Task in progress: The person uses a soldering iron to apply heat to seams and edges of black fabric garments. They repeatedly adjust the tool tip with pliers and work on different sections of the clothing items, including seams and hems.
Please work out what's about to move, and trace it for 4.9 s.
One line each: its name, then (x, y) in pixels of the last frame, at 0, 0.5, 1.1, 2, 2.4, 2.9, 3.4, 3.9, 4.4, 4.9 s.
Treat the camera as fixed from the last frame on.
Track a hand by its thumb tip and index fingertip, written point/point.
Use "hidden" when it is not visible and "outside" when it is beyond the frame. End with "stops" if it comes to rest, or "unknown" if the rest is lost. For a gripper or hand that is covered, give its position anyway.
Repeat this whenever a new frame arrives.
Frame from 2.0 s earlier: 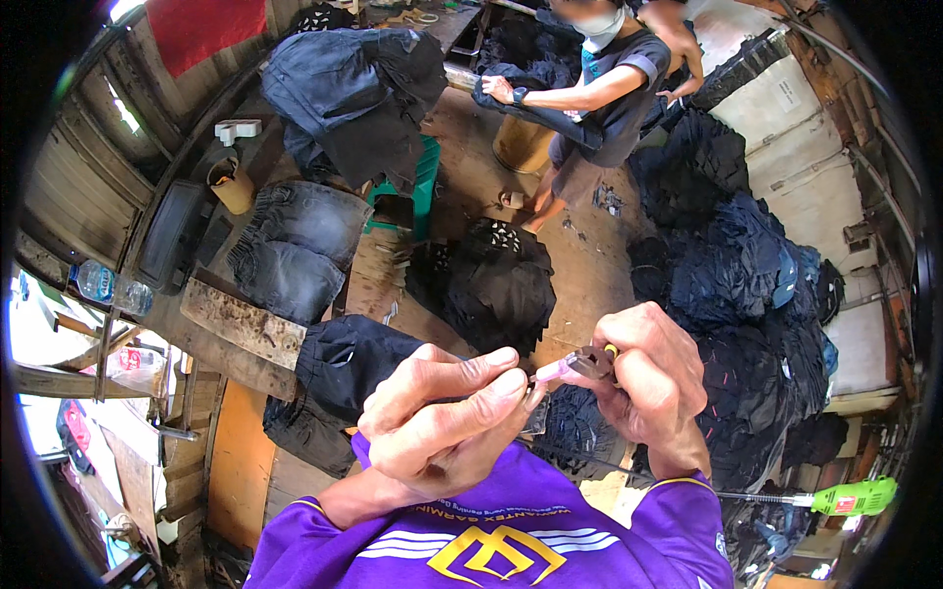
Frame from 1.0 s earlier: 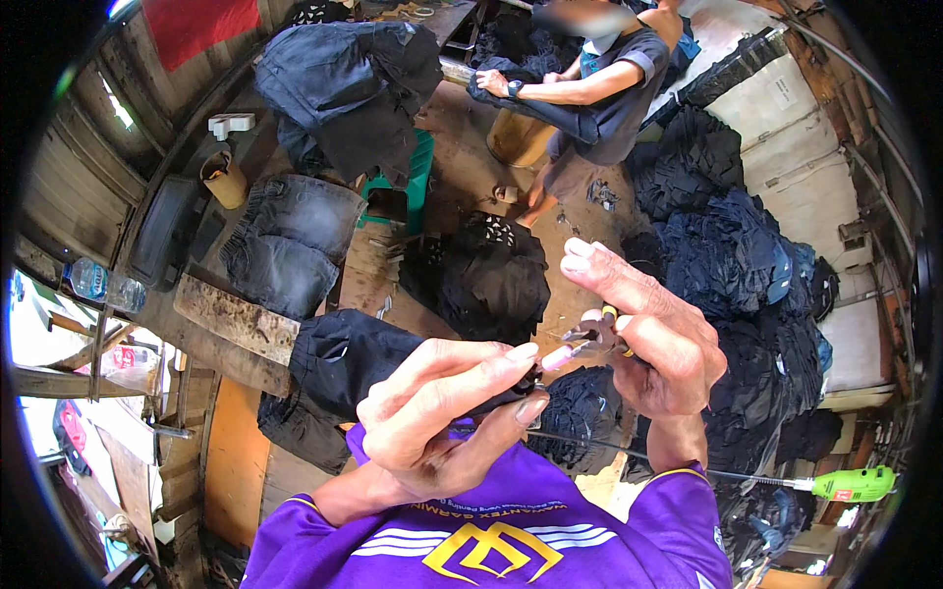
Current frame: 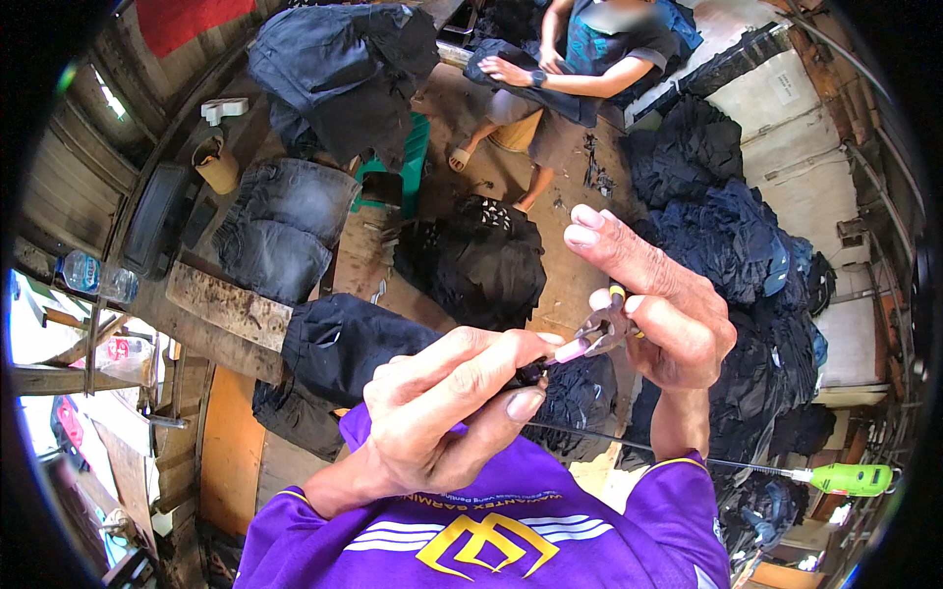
yellow-and-black pliers: (610, 324) (617, 345) (625, 338) (596, 349) (594, 344) (636, 323) (598, 325) (590, 338) (616, 320) (593, 340)
black rotary tool handpiece with pink tip: (528, 373) (534, 388) (525, 381) (518, 387) (518, 379) (512, 374) stops
left hand: (531, 395)/(538, 331) (525, 403)/(547, 351) (514, 395)/(540, 345) (509, 400)/(538, 351) (509, 393)/(537, 348) (506, 385)/(533, 343) stops
right hand: (593, 292)/(659, 301) (583, 325)/(646, 321) (602, 348)/(623, 331) (573, 353)/(603, 340) (561, 359)/(593, 332) (597, 342)/(612, 312) (574, 322)/(611, 300) (564, 338)/(612, 321) (564, 349)/(599, 312) (569, 350)/(606, 311)

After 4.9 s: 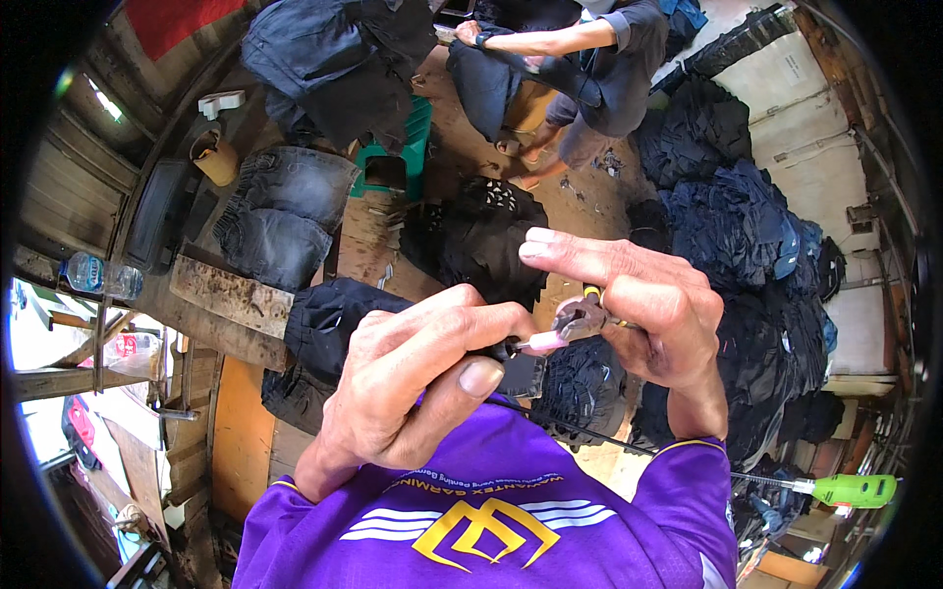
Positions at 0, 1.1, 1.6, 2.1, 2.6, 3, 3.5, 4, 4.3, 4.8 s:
yellow-and-black pliers: (586, 317) (618, 265) (582, 284) (594, 299) (613, 279) (604, 296) (592, 284) (602, 304) (597, 310) (591, 293)
black rotary tool handpiece with pink tip: (498, 350) (486, 293) (484, 303) (475, 316) (464, 308) (478, 320) (488, 329) (490, 340) (488, 341) (475, 328)
left hand: (489, 364)/(515, 318) (475, 319)/(496, 243) (479, 338)/(489, 260) (482, 337)/(484, 274) (472, 332)/(474, 271) (496, 340)/(501, 284) (497, 342)/(506, 294) (507, 353)/(502, 312) (507, 357)/(499, 312) (500, 349)/(482, 298)
right hand: (561, 328)/(598, 285) (573, 263)/(617, 242) (534, 290)/(589, 263) (535, 311)/(587, 278) (559, 281)/(601, 251) (549, 297)/(581, 261) (544, 305)/(585, 275) (568, 308)/(607, 280) (567, 318)/(609, 293) (549, 284)/(604, 270)

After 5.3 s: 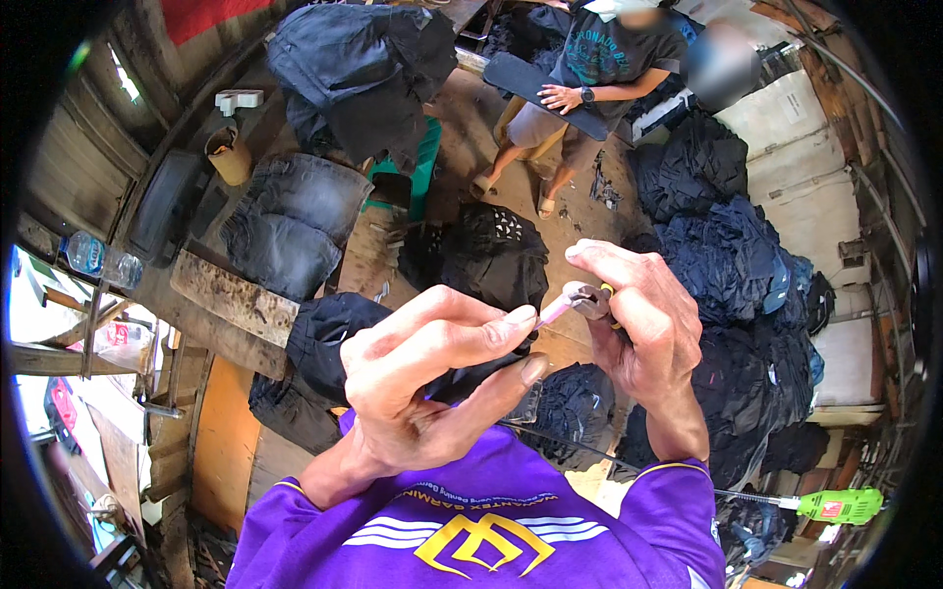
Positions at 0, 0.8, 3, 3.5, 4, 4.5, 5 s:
yellow-and-black pliers: (594, 300) (316, 260) hidden hidden hidden hidden hidden
black rotary tool handpiece with pink tip: (508, 348) (290, 309) (513, 314) (556, 346) (537, 387) (513, 380) (517, 363)
green rotary tool motor: (841, 505) hidden (800, 459) (789, 508) (789, 508) hidden hidden
black shorts: (324, 342) (324, 342) (324, 342) (324, 342) (381, 359) (401, 373) (410, 374)
left hand: (529, 364)/(524, 318) (288, 292)/(270, 255) (490, 282)/(500, 276) (548, 315)/(551, 315) (472, 362)/(466, 342) (465, 332)/(464, 323) (473, 333)/(465, 325)
right hand: (565, 299)/(614, 293) (318, 272)/(333, 264) (760, 408)/(800, 382) (550, 343)/(563, 297) (513, 378)/(522, 374) (475, 392)/(498, 367) (479, 364)/(506, 344)

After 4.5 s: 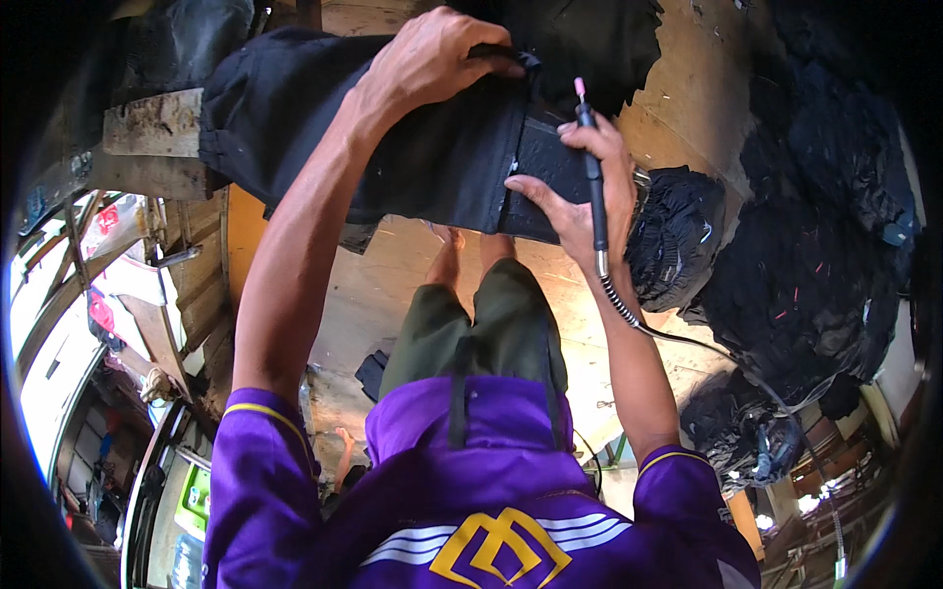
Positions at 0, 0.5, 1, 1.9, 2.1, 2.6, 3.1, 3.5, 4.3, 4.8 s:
black rotary tool handpiece with pink tip: (594, 169) (607, 136) (571, 199) (577, 208) (576, 209) (631, 225) (629, 206) (597, 188) (564, 247) (656, 210)
black shorts: (390, 144) (405, 144) (406, 153) (406, 155) (406, 155) (401, 162) (390, 130) (386, 135) (373, 139) (391, 133)
left hand: (502, 66)/(501, 51) (515, 64)/(499, 50) (518, 65)/(495, 51) (515, 66)/(489, 45) (517, 65)/(489, 46) (503, 68)/(503, 46) (502, 213)/(516, 192) (487, 214)/(483, 207) (483, 221)/(469, 211) (468, 285)/(444, 256)
right hand: (511, 182)/(563, 137) (523, 126)/(586, 91) (526, 170)/(533, 161) (540, 179)/(547, 171) (536, 187)/(544, 180) (612, 207)/(627, 191) (601, 177)/(610, 158) (576, 177)/(569, 126) (563, 243)/(556, 219) (670, 221)/(665, 176)

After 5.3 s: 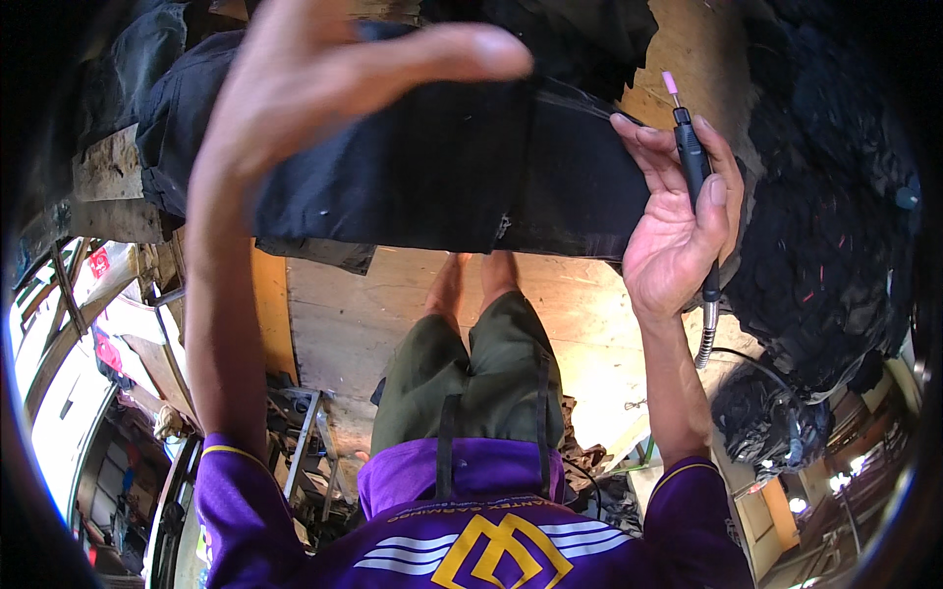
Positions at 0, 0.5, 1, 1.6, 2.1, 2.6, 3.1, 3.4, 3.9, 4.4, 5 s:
black rotary tool handpiece with pink tip: (698, 188) (630, 206) (636, 185) (625, 175) (631, 186) (628, 184) (653, 146) (656, 165) (614, 185) (617, 287) (617, 273)
black shorts: (368, 165) (380, 152) (381, 148) (389, 146) (391, 149) (387, 154) (383, 154) (346, 121) (358, 156) (366, 170) (368, 171)
left hand: (472, 60)/outside (534, 60)/(499, 32) (542, 55)/(522, 32) (547, 52)/(514, 29) (543, 51)/(514, 32) (540, 51)/(503, 29) (550, 57)/(516, 23) (434, 196)/(223, 167) (491, 244)/(478, 242) (484, 241)/(477, 267) (481, 243)/(473, 272)
right hand: (716, 184)/(692, 118) (622, 200)/(594, 149) (623, 180)/(600, 135) (612, 166)/(585, 125) (619, 178)/(585, 140) (618, 175)/(585, 133) (642, 152)/(618, 95) (628, 150)/(602, 99) (587, 165)/(565, 117) (610, 271)/(581, 236) (609, 260)/(583, 218)

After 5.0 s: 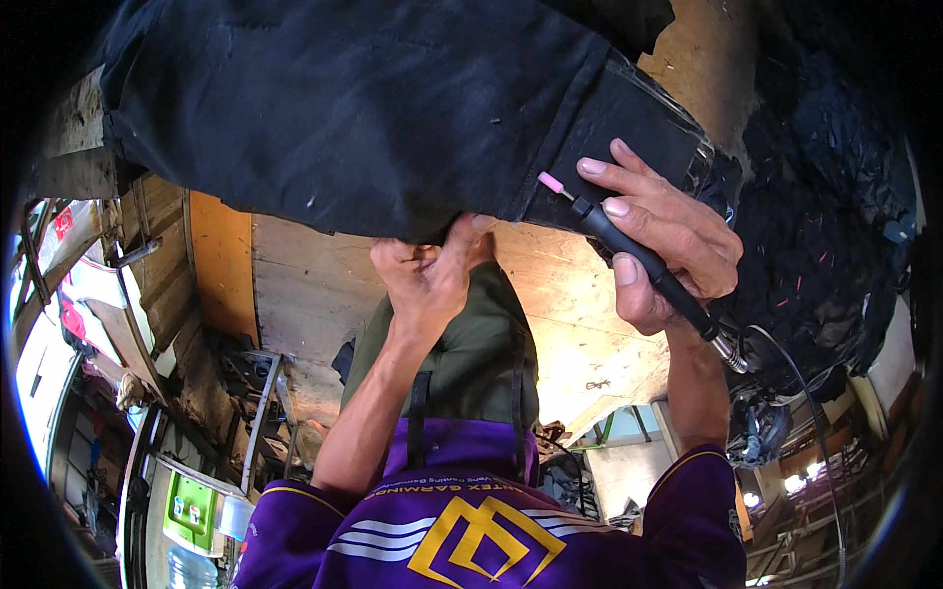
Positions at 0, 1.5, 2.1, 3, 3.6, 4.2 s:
black rotary tool handpiece with pink tip: (642, 262) (658, 228) (656, 220) (649, 245) (748, 186) hidden
black shorts: (354, 115) (343, 96) (347, 97) (353, 100) (356, 56) (356, 56)
left hand: (475, 209)/(464, 241) (470, 211)/(454, 256) (472, 208)/(462, 249) (477, 208)/(476, 235) (438, 229)/(423, 187) unknown
right hand: (633, 246)/(612, 195) (641, 210)/(629, 157) (643, 206)/(635, 153) (642, 230)/(620, 181) (767, 210)/(709, 137) unknown

